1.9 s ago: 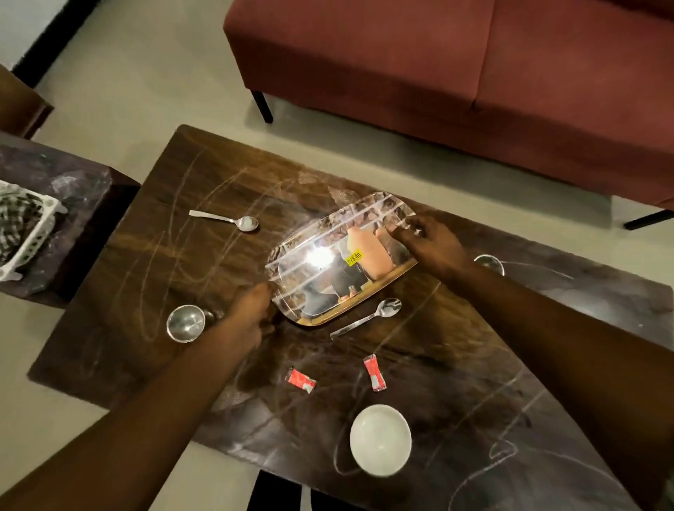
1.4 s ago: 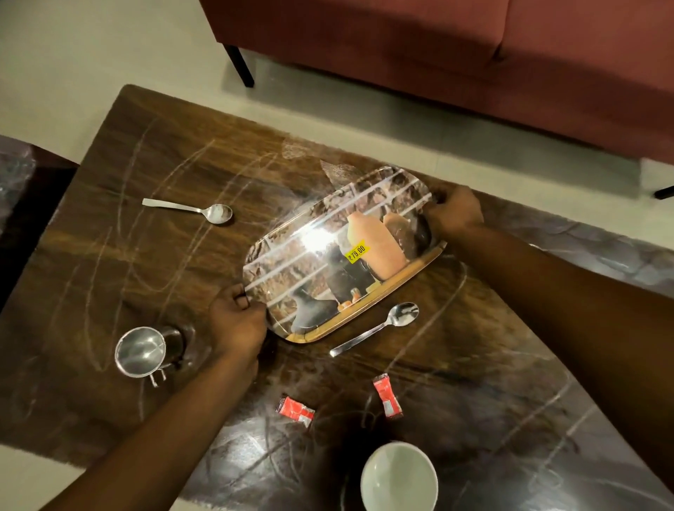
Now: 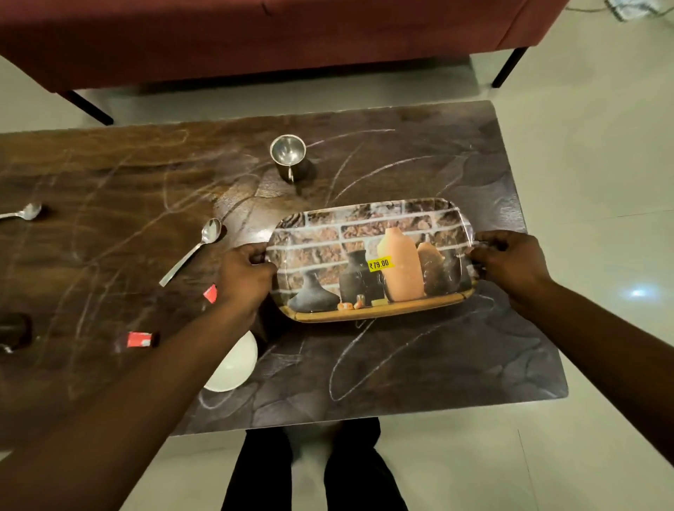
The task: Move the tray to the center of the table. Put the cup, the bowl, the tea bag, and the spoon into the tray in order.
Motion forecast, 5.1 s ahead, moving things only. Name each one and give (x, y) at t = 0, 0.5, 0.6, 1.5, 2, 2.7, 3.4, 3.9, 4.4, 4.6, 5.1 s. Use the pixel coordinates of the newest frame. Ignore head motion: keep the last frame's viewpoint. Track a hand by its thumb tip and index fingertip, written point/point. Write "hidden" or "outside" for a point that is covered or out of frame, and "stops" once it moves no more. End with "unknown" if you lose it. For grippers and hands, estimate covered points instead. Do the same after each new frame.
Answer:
printed serving tray: (371, 259) (371, 271) (372, 272) (380, 271) stops
small steel cup: (289, 154) (289, 154) (289, 154) (288, 153) (287, 155) (315, 241) stops
small steel cup: (11, 332) (11, 332) (11, 332) (11, 332) (11, 332) (11, 332) (11, 332) (11, 332) (11, 324) (18, 321) (67, 245)
left hand: (271, 269)/(279, 244) (276, 275)/(278, 256) (276, 276)/(278, 259) (270, 159)/(269, 152) (268, 167)/(280, 153) (300, 247)/(303, 236) (242, 228)/(239, 218) outside outside outside (20, 259)/(32, 243)
right hand: (469, 253)/(469, 242) (460, 269)/(462, 259) (460, 271)/(462, 260) (300, 153)/(300, 148) (302, 159)/(291, 149) (329, 241)/(315, 237) (300, 219)/(308, 212) (10, 275)/(39, 252) outside outside (43, 242)/(54, 227)

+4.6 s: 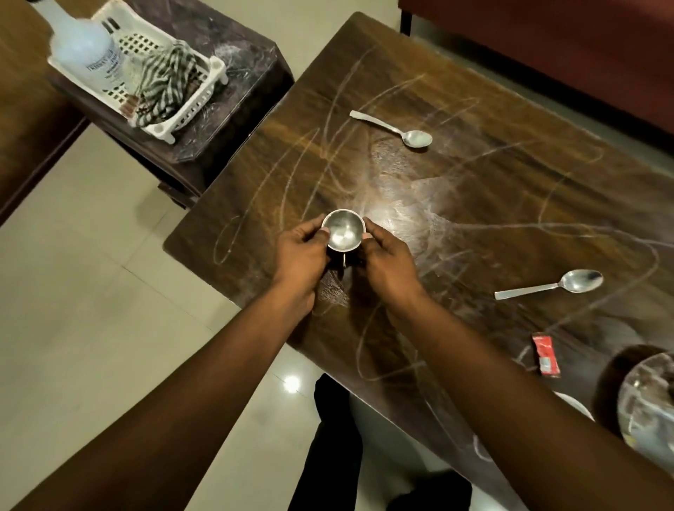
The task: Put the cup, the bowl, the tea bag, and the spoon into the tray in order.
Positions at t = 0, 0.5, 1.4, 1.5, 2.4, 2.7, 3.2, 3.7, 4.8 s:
small steel cup: (343, 231) (489, 220) outside outside outside stops
white bowl: (574, 407) (574, 407) (574, 407) (574, 407) (574, 407) (574, 407) (559, 436) (595, 430) outside
left hand: (327, 235)/(334, 223) (500, 225)/(502, 210) outside outside outside outside (516, 411)/(503, 375) (572, 420)/(570, 399) outside
right hand: (364, 236)/(347, 220) (561, 237)/(546, 214) outside outside outside outside (606, 434)/(593, 414) (668, 464)/(651, 435) outside

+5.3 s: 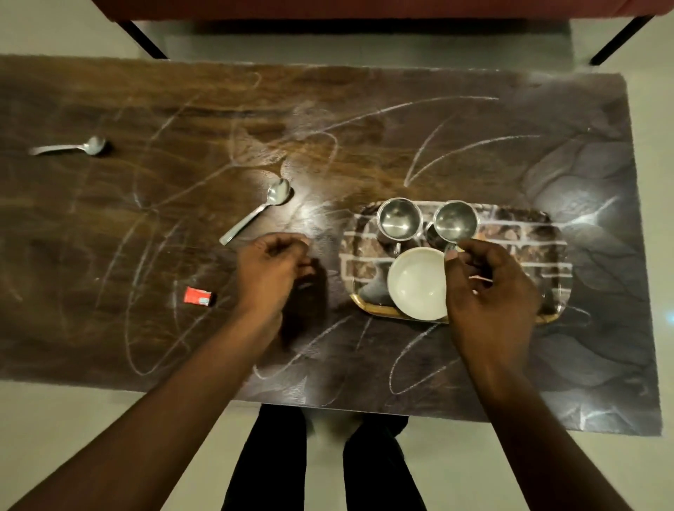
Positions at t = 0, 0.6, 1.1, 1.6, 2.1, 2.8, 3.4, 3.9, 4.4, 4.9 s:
red tea bag packet: (278, 266) (275, 266) (296, 264) (435, 261) (512, 243) (493, 234) stops
red tea bag packet: (198, 296) (198, 296) (198, 296) (198, 296) (198, 296) (198, 296) (198, 296) (198, 296) (194, 298) (218, 252)
left hand: (299, 245)/(301, 240) (265, 273)/(271, 265) (278, 272)/(287, 258) (435, 270)/(429, 251) (552, 298)/(555, 276) (524, 271)/(531, 263) (378, 248)/(388, 232) (177, 302)/(174, 276) (178, 299)/(180, 283) (215, 262)/(217, 258)
right hand: (450, 252)/(451, 241) (273, 278)/(272, 262) (302, 270)/(299, 256) (455, 260)/(447, 261) (523, 243)/(524, 243) (505, 233)/(504, 235) (434, 196)/(428, 194) (228, 286)/(216, 269) (197, 305)/(195, 291) (230, 266)/(223, 263)

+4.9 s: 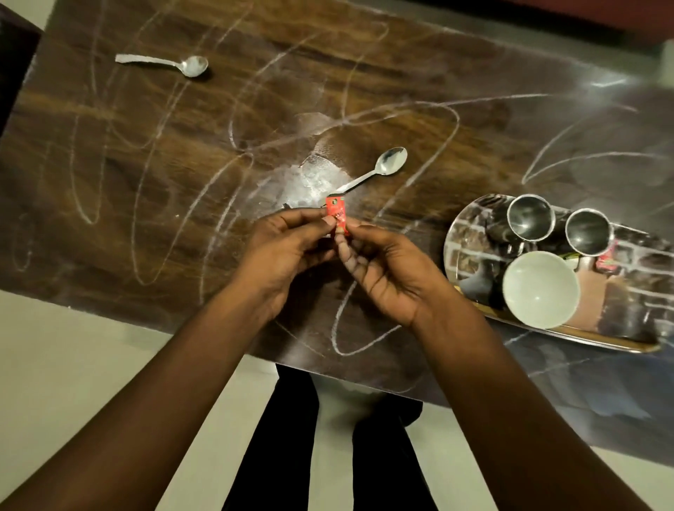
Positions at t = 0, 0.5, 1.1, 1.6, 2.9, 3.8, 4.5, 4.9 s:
red tea bag packet: (336, 214) (543, 249) (646, 270) (630, 255) stops
steel spoon: (369, 174) (369, 174) (369, 174) (369, 174) (369, 174) (533, 176) outside (662, 305)
left hand: (331, 224)/(334, 220) (549, 255)/(555, 248) outside (650, 285)/(664, 284) (353, 181)/(348, 162) (484, 186)/(476, 185) (660, 305)/(647, 302) (632, 290)/(619, 291)
right hand: (345, 231)/(340, 227) (576, 253)/(567, 249) (663, 272)/(661, 268) (652, 259)/(653, 256) (406, 158)/(414, 148) (590, 163)/(589, 159) outside (671, 308)/outside

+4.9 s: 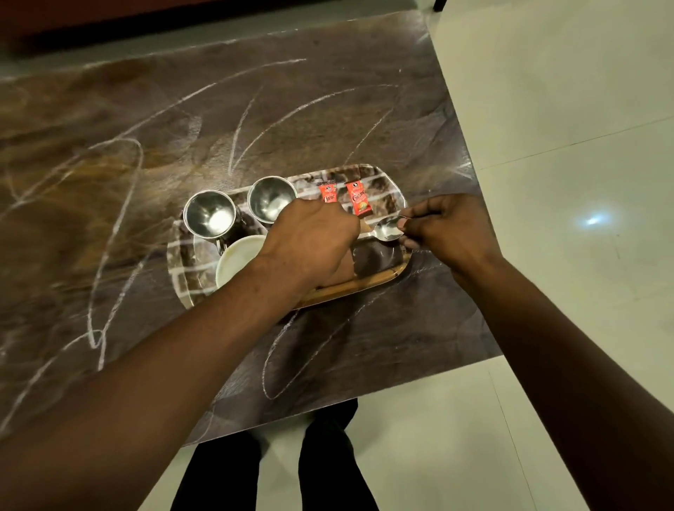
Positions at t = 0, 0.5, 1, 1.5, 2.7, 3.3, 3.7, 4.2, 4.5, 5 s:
steel spoon: outside outside outside outside outside (37, 166) (360, 219) (371, 260) (358, 261) (358, 265)
left hand: (328, 236)/(333, 237) (327, 240)/(336, 244) (269, 185)/(269, 193) outside outside outside/(0, 179) (316, 234)/(319, 233) (353, 265)/(347, 259) (352, 264)/(332, 261) (333, 263)/(326, 264)
right hand: (402, 224)/(403, 220) (393, 222)/(394, 214) (397, 171)/(398, 174) (56, 121)/(60, 123) outside (92, 143)/(104, 140) (408, 204)/(413, 199) (416, 248)/(418, 249) (400, 249)/(406, 252) (402, 250)/(407, 253)

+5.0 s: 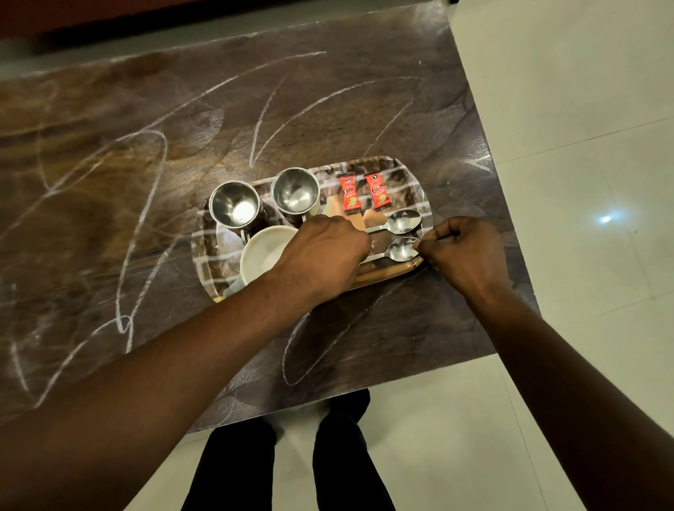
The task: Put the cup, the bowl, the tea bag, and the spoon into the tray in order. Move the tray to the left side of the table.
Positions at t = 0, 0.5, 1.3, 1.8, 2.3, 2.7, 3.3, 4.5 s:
printed serving tray: (295, 223) (295, 223) (272, 234) hidden hidden hidden hidden outside
left hand: (353, 253)/(345, 255) (265, 176)/(270, 180) (189, 257)/(190, 238) outside unknown
right hand: (420, 242)/(426, 244) (437, 209)/(440, 215) (427, 213)/(412, 202) outside unknown

